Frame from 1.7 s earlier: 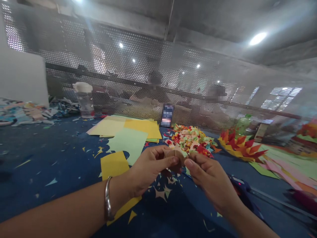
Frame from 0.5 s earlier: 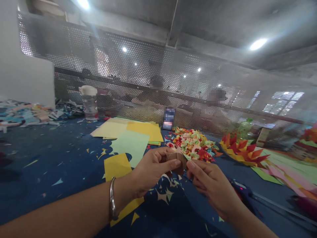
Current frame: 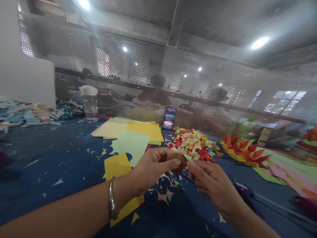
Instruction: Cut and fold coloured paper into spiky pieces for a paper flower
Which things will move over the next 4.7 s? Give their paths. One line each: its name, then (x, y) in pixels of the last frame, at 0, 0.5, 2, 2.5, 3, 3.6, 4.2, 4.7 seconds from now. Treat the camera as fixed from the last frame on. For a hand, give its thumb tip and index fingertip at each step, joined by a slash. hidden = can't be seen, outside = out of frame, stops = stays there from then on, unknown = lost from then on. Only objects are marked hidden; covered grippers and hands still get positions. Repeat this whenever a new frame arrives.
left hand: (183, 162)/(182, 164) (182, 163)/(182, 163) (186, 176)/(180, 168) (180, 161)/(180, 161) (182, 165)/(183, 165) (182, 166)/(182, 167) (181, 167)/(181, 167) (179, 171)/(181, 171)
right hand: (189, 162)/(194, 181) (188, 163)/(194, 181) (184, 165)/(187, 172) (188, 161)/(187, 171) (187, 163)/(189, 179) (187, 163)/(191, 181) (188, 164)/(193, 182) (186, 167)/(193, 184)

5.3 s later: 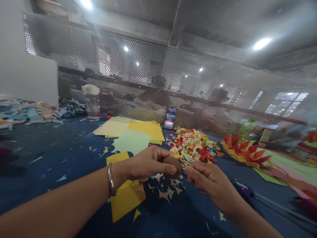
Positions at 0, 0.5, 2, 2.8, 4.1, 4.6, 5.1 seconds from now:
small metal thread snips: (188, 167) hidden (183, 184) (183, 185) (186, 183) stops
large brown cardboard disc: (172, 167) (164, 191) (161, 210) stops
small brown cardboard disc: hidden hidden (144, 177) (144, 177) hidden (144, 176) (164, 158)
light green paper sheet with scalloped edge: (133, 143) (133, 143) (133, 143) (137, 142) (185, 145) (153, 118) hidden
left hand: (179, 173)/(179, 175) (170, 177)/(166, 176) (127, 137)/(122, 135) (131, 137)/(126, 135) (172, 151)/(172, 153) (154, 132)/(155, 130) unknown
right hand: (186, 167)/(194, 185) (191, 158)/(195, 173) (178, 187)/(188, 193) (177, 188)/(184, 192) (185, 157)/(186, 168) (147, 182)/(147, 175) (167, 163)/(167, 153)

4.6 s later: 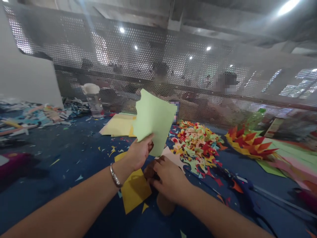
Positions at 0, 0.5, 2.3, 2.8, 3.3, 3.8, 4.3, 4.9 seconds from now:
small metal thread snips: (188, 183) (188, 183) (188, 183) (188, 183) (181, 177) (182, 179) (180, 173) (178, 159)
small brown cardboard disc: (150, 172) (167, 157) hidden (161, 156) (162, 147) (165, 149) (163, 147) (165, 149)
light green paper sheet with scalloped edge: (155, 121) hidden (161, 146) (162, 145) (156, 133) (159, 136) (156, 134) (159, 135)
right hand: (152, 180)/(152, 174) (170, 163)/(169, 154) (175, 155)/(176, 160) (175, 156)/(177, 159) (181, 182)/(184, 180) (188, 188)/(185, 182) (182, 177)/(184, 180) (175, 165)/(178, 168)

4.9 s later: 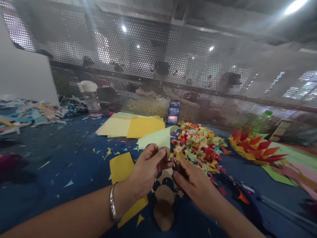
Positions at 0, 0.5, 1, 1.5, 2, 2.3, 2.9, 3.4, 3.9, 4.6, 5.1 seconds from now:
small brown cardboard disc: (164, 153) (163, 152) (164, 151) (172, 160) (171, 160) (170, 159) (170, 158) (170, 159) (170, 159) (167, 157) (167, 157)
light green paper sheet with scalloped edge: (158, 138) (158, 138) (157, 137) (161, 145) (162, 145) (168, 144) (171, 145) stops
left hand: (169, 150)/(162, 154) (168, 148)/(162, 150) (166, 148)/(161, 152) (173, 157)/(168, 163) (174, 155)/(169, 161) (173, 155)/(172, 159) (173, 155)/(173, 159) (174, 157)/(173, 160) (176, 159)/(170, 161) (171, 154)/(171, 157) (173, 155)/(171, 158)
right hand: (176, 172)/(178, 176) (175, 162)/(173, 176) (180, 160)/(178, 172) (181, 159)/(184, 170) (182, 160)/(186, 174) (182, 160)/(187, 174) (183, 161)/(190, 177) stops

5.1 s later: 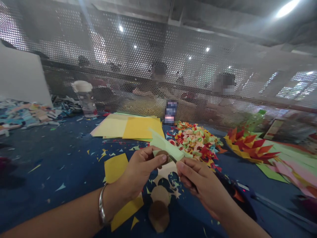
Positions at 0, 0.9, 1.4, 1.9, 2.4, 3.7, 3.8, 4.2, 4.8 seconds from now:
small metal thread snips: (176, 162) hidden hidden hidden (179, 162) (180, 157) (180, 156) (178, 167) (179, 160)
small brown cardboard disc: (162, 157) (167, 163) (167, 163) (166, 164) (167, 165) (169, 168) (169, 169) (168, 175) (167, 161)
light green paper sheet with scalloped edge: (166, 145) (172, 152) (169, 150) (168, 149) (165, 149) (163, 143) stops
left hand: (168, 156)/(166, 158) (172, 161)/(170, 163) (172, 162)/(171, 163) (172, 161)/(169, 168) (173, 164)/(168, 171) (175, 167)/(171, 174) (176, 170)/(173, 176) (173, 182)/(174, 185) (172, 160)/(172, 165)
right hand: (177, 161)/(183, 177) (178, 161)/(184, 177) (178, 161)/(187, 178) (178, 161)/(187, 177) (178, 162)/(185, 177) (180, 163)/(181, 172) (180, 163)/(181, 169) (172, 173)/(176, 175) (178, 164)/(179, 175)

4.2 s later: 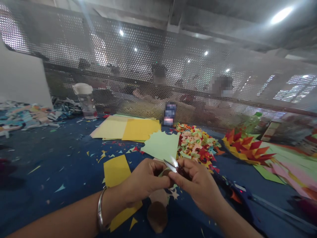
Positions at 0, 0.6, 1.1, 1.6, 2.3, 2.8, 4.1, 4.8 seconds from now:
small metal thread snips: (176, 167) (177, 161) (176, 164) (177, 164) (178, 165) (178, 165) (179, 161) (178, 164)
small brown cardboard disc: (166, 176) (165, 162) (166, 162) (166, 163) (166, 163) (165, 164) (166, 162) (167, 164)
left hand: (172, 182)/(173, 185) (170, 161)/(171, 165) (171, 163)/(172, 165) (171, 163)/(172, 166) (171, 165)/(169, 172) (171, 166)/(168, 172) (171, 161)/(168, 164) (170, 163)/(171, 167)
right hand: (170, 173)/(174, 175) (176, 165)/(177, 175) (176, 167)/(176, 179) (177, 168)/(182, 181) (178, 168)/(185, 181) (178, 169)/(187, 183) (176, 167)/(174, 171) (177, 168)/(180, 179)

